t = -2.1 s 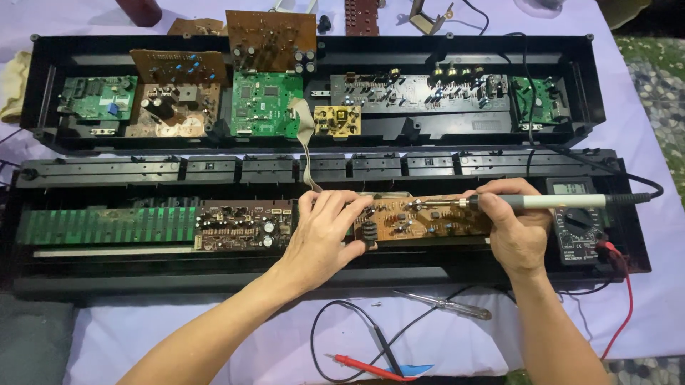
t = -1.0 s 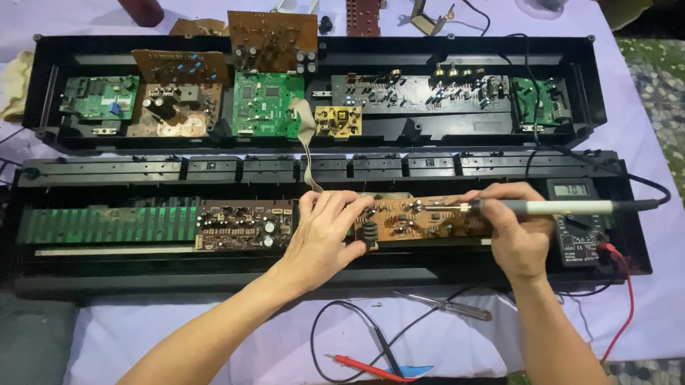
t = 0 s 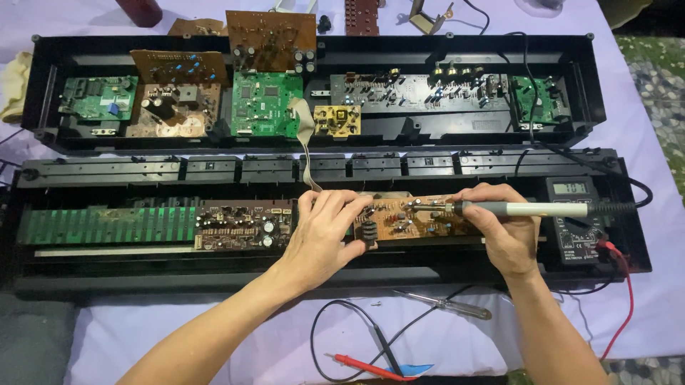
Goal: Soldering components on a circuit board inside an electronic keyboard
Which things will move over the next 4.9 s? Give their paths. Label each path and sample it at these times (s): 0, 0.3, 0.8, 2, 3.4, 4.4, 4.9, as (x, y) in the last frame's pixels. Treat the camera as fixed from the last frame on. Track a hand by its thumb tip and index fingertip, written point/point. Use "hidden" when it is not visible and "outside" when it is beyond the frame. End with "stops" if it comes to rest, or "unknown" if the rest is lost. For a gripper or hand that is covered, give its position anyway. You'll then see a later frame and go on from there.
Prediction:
white and grey soldering iron: (510, 209) (515, 210) (511, 210) (509, 199) (519, 201) (518, 200) (525, 198)
right hand: (459, 204)/(460, 198) (470, 203)/(469, 196) (465, 205)/(464, 199) (470, 196)/(465, 189) (476, 193)/(471, 197) (478, 189)/(473, 196) (487, 186)/(482, 195)

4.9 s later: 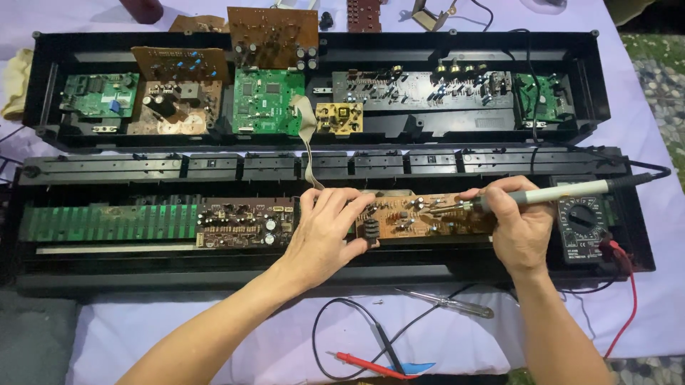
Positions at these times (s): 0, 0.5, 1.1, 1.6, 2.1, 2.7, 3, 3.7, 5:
right hand: (490, 184)/(485, 193) (482, 190)/(479, 195) (478, 192)/(475, 192) (474, 195)/(472, 194) stops

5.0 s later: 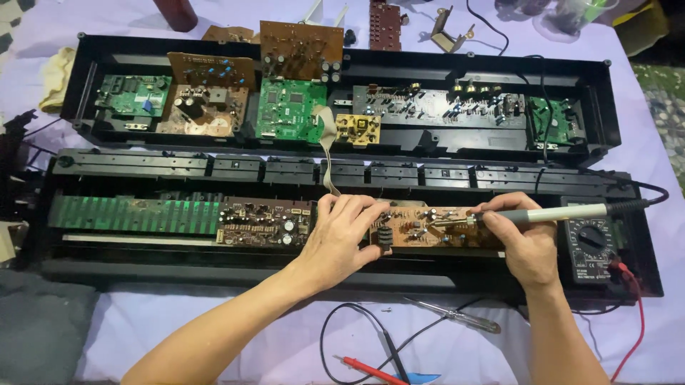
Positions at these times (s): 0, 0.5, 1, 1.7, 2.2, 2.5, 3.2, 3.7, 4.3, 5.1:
white and grey soldering iron: (530, 216) (531, 215) (536, 216) (528, 219) (528, 218) (527, 217) (526, 218) (528, 218) (522, 222) (515, 223)
right hand: (484, 212)/(486, 207) (487, 213)/(490, 210) (492, 212)/(494, 210) (481, 212)/(485, 205) (484, 211)/(487, 205) (485, 210)/(487, 205) (480, 211)/(485, 204) (483, 211)/(487, 205) (477, 221)/(482, 211) (471, 224)/(474, 212)

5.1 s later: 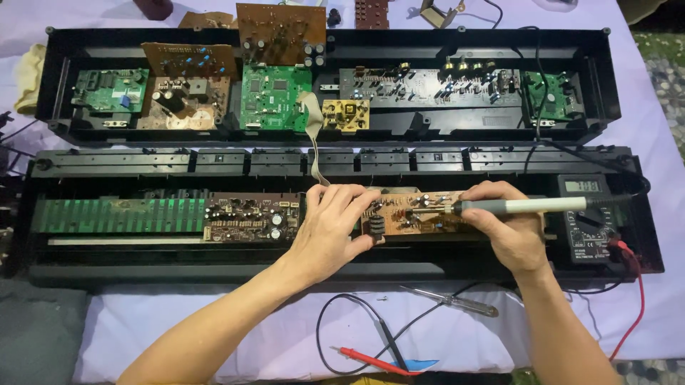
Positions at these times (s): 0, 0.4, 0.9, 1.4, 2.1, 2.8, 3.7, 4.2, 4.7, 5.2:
white and grey soldering iron: (510, 206) (512, 207) (522, 201) (515, 199) (549, 191) (548, 192) (546, 190) (549, 191) (525, 201) (522, 204)
right hand: (464, 210)/(467, 197) (467, 209)/(469, 198) (476, 198)/(476, 194) (471, 202)/(472, 193) (506, 185)/(507, 194) (505, 185)/(507, 195) (505, 185)/(506, 193) (507, 185)/(506, 192) (482, 199)/(482, 201) (475, 207)/(478, 202)

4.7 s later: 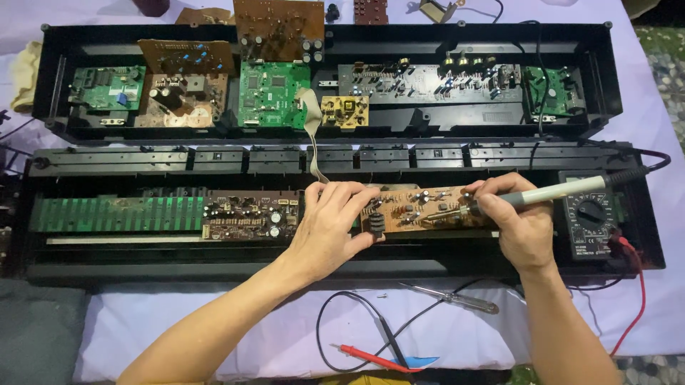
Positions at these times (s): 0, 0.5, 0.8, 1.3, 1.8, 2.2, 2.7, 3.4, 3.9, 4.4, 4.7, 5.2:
right hand: (482, 196)/(482, 198) (475, 203)/(478, 199) (480, 196)/(479, 195) (479, 198)/(478, 195) (477, 198)/(478, 196) (474, 211)/(476, 202) (482, 200)/(484, 196) (485, 202)/(485, 197) (473, 199)/(475, 191) (474, 197)/(476, 190) (470, 201)/(473, 190) (476, 203)/(477, 191)

